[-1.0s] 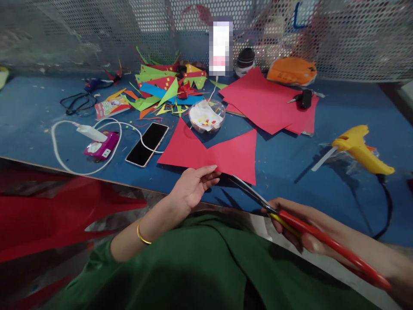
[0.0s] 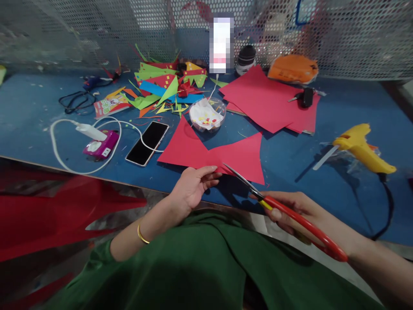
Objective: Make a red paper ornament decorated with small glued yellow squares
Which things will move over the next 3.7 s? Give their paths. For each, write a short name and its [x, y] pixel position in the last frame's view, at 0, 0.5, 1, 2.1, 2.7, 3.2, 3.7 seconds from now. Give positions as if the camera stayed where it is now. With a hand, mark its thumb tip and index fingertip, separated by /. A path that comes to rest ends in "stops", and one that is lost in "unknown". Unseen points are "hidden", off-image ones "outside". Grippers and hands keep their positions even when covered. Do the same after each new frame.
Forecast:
scissors with red and yellow handles: [268, 202] [267, 202] [265, 201] [256, 199] [256, 198] [252, 197] [250, 196]
left hand: [216, 167]/[217, 167] [217, 166]/[217, 167] [217, 167]/[218, 168] [212, 159]/[214, 160] [215, 163]/[214, 162] [216, 162]/[215, 161] [213, 159]/[211, 159]
right hand: [262, 213]/[265, 218] [261, 213]/[266, 219] [263, 216]/[260, 216] [247, 210]/[245, 209] [249, 209]/[248, 211] [242, 203]/[248, 213] [239, 204]/[250, 212]

